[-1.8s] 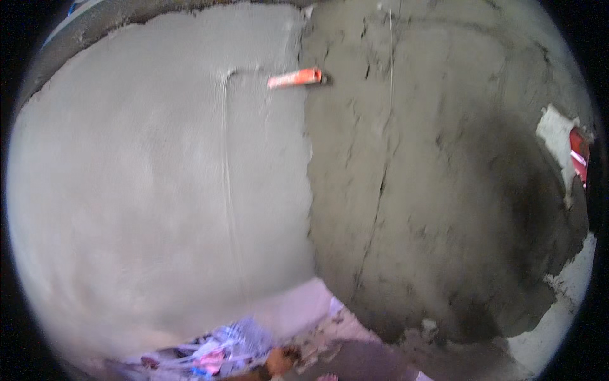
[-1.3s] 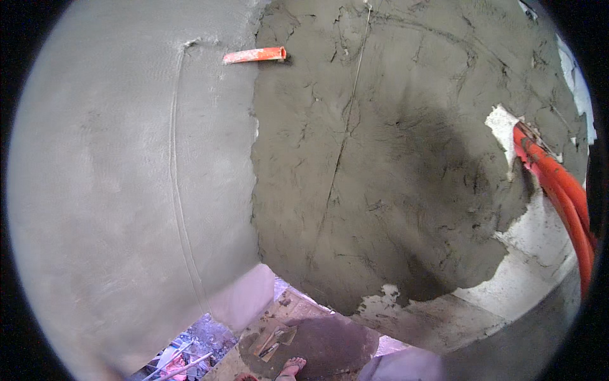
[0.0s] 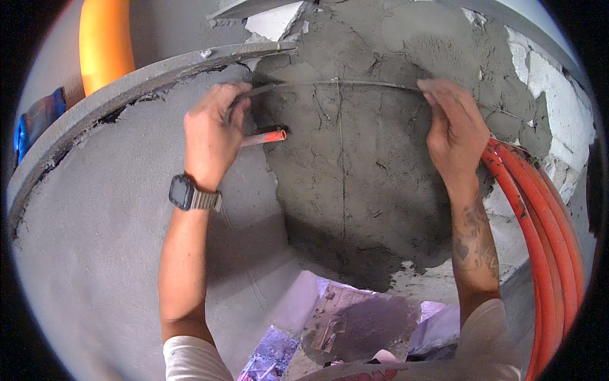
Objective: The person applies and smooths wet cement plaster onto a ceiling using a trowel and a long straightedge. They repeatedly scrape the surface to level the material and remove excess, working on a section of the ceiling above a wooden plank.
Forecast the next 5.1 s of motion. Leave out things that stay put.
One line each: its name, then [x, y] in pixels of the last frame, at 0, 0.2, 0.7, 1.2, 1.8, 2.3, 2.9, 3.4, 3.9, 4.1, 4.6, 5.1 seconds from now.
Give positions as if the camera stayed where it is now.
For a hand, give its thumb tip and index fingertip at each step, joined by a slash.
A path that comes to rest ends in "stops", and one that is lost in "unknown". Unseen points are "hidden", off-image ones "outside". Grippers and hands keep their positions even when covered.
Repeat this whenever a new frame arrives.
L-shaped metal try square: [314, 83] [306, 73] [299, 75] [297, 80] [311, 82] [324, 85] [286, 84] [295, 84] [299, 66] [300, 67] [301, 72] [305, 75]
left hand: [243, 104]/[244, 87] [231, 96]/[234, 84] [222, 104]/[220, 90] [213, 101]/[214, 92] [212, 106]/[213, 92] [214, 99]/[215, 88] [222, 104]/[223, 92] [225, 113]/[223, 104] [218, 98]/[219, 84] [217, 97]/[218, 88] [222, 96]/[220, 84] [210, 104]/[216, 81]
right hand: [437, 104]/[426, 86] [412, 88]/[397, 69] [376, 80]/[362, 66] [386, 86]/[375, 75] [378, 74]/[375, 68] [383, 77]/[377, 65] [380, 73]/[375, 65] [387, 89]/[375, 79] [388, 79]/[378, 66] [385, 79]/[377, 67] [382, 79]/[376, 69] [388, 80]/[379, 74]

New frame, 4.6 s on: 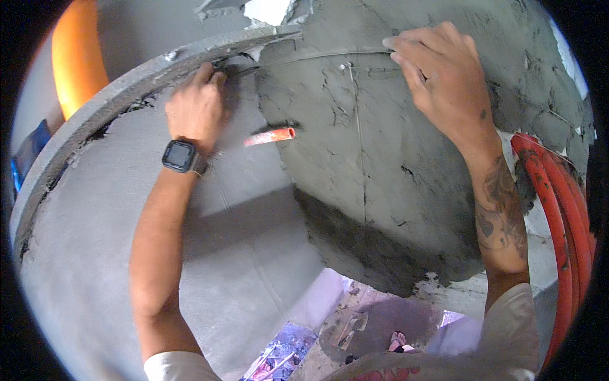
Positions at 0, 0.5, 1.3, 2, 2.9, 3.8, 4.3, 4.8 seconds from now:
L-shaped metal try square: [304, 58] [310, 61] [309, 79] [298, 80] [310, 87] [274, 75] [304, 61] [276, 67]
left hand: [221, 91]/[219, 79] [211, 101]/[216, 75] [215, 113]/[213, 99] [216, 118]/[222, 98] [219, 116]/[222, 101] [214, 105]/[217, 94] stops
right hand: [407, 62]/[397, 49] [413, 64]/[402, 55] [414, 102]/[401, 89] [418, 99]/[399, 77] [414, 251]/[413, 240] [400, 336]/[399, 331] [404, 359]/[405, 357] [405, 358]/[406, 355]

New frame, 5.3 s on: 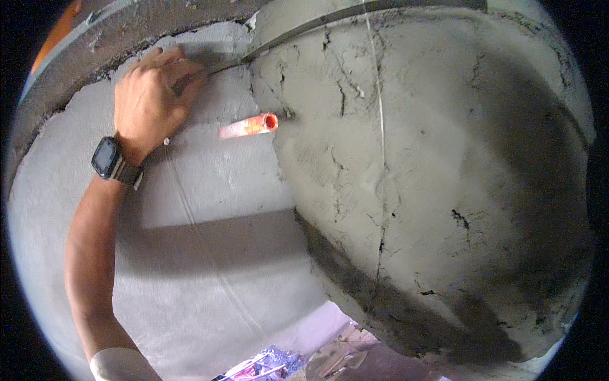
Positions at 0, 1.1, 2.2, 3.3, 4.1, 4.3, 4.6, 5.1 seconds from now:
L-shaped metal try square: [314, 23] [303, 17] [291, 26] [327, 53] [322, 54] [322, 58] [322, 59] [328, 61]
left hand: [190, 79]/[192, 70] [203, 76]/[198, 67] [198, 78]/[195, 68] [205, 89]/[206, 75] [205, 89]/[203, 84] [203, 94]/[203, 85] stops
right hand: outside outside outside outside [404, 370]/[400, 371] stops

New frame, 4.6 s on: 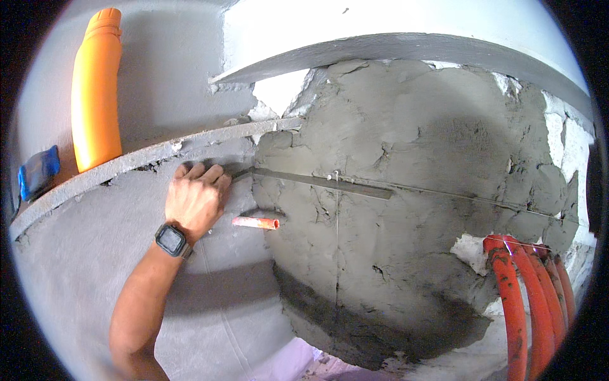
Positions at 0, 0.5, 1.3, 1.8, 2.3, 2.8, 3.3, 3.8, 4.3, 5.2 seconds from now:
L-shaped metal try square: [300, 178] [303, 180] [299, 179] [301, 175] [300, 175] [299, 184] [300, 183] [303, 190] [303, 193] [304, 179]
left hand: [221, 190]/[221, 183] [221, 193]/[220, 184] [220, 191]/[220, 182] [221, 191]/[222, 180] [224, 192]/[223, 181] [226, 194]/[222, 184] [225, 194]/[223, 184] [225, 199]/[221, 190] [227, 204]/[222, 195] [228, 196]/[227, 182]

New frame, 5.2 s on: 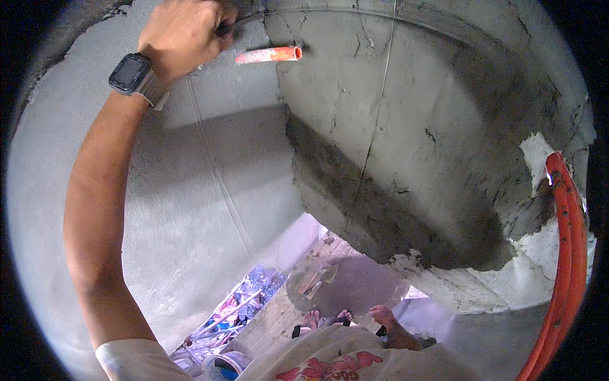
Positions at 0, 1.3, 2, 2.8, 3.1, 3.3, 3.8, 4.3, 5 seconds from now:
L-shaped metal try square: [328, 10] outside [304, 13] [307, 35] outside [301, 9] [303, 16] [327, 20] [275, 271]
left hand: [223, 35]/[221, 20] [210, 24]/[208, 14] [216, 36]/[216, 25] [224, 32]/[228, 21] [218, 22]/[218, 10] [218, 23]/[220, 12] [217, 30]/[222, 20] [217, 19]/[223, 3] [241, 250]/[237, 252]
right hand: [369, 315]/[369, 315] [443, 37]/[426, 10] [441, 61]/[422, 32] [444, 64]/[426, 40] [446, 49]/[429, 20] [438, 71]/[422, 41] [436, 70]/[423, 47] [490, 51]/[478, 23] [337, 266]/[330, 245]

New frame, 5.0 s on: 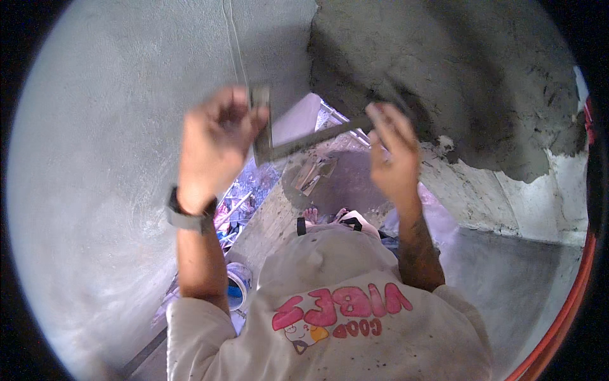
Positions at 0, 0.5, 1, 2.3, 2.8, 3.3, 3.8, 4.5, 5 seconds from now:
L-shaped metal try square: [304, 143] [297, 148] [260, 194] [323, 108] hidden hidden [346, 110] [327, 112] [320, 101]
left hand: [260, 112]/[252, 116] [254, 153]/[249, 160] [212, 217]/[210, 224] [310, 110]/[306, 101] unknown
right hand: [376, 139]/[372, 111] [315, 207]/[287, 177] [299, 196]/[265, 179] [446, 180]/[469, 155] unknown

